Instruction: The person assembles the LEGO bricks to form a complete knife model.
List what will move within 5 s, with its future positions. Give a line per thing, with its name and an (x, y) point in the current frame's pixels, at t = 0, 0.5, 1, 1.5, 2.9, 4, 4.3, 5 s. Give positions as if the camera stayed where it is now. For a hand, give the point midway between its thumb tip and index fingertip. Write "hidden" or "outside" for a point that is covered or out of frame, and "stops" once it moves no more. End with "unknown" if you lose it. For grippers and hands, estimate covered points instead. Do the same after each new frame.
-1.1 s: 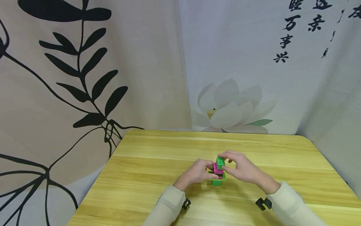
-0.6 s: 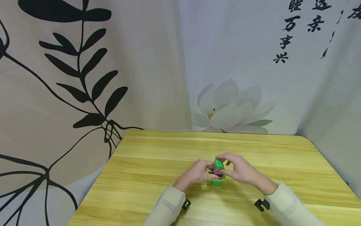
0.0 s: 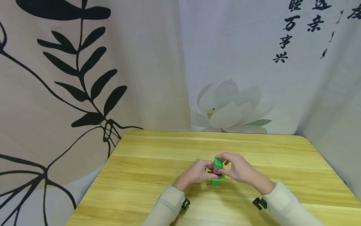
green sloped LEGO brick: (218, 164) (218, 164) (218, 164) (218, 165) (218, 164) (219, 161) (220, 156) (218, 151)

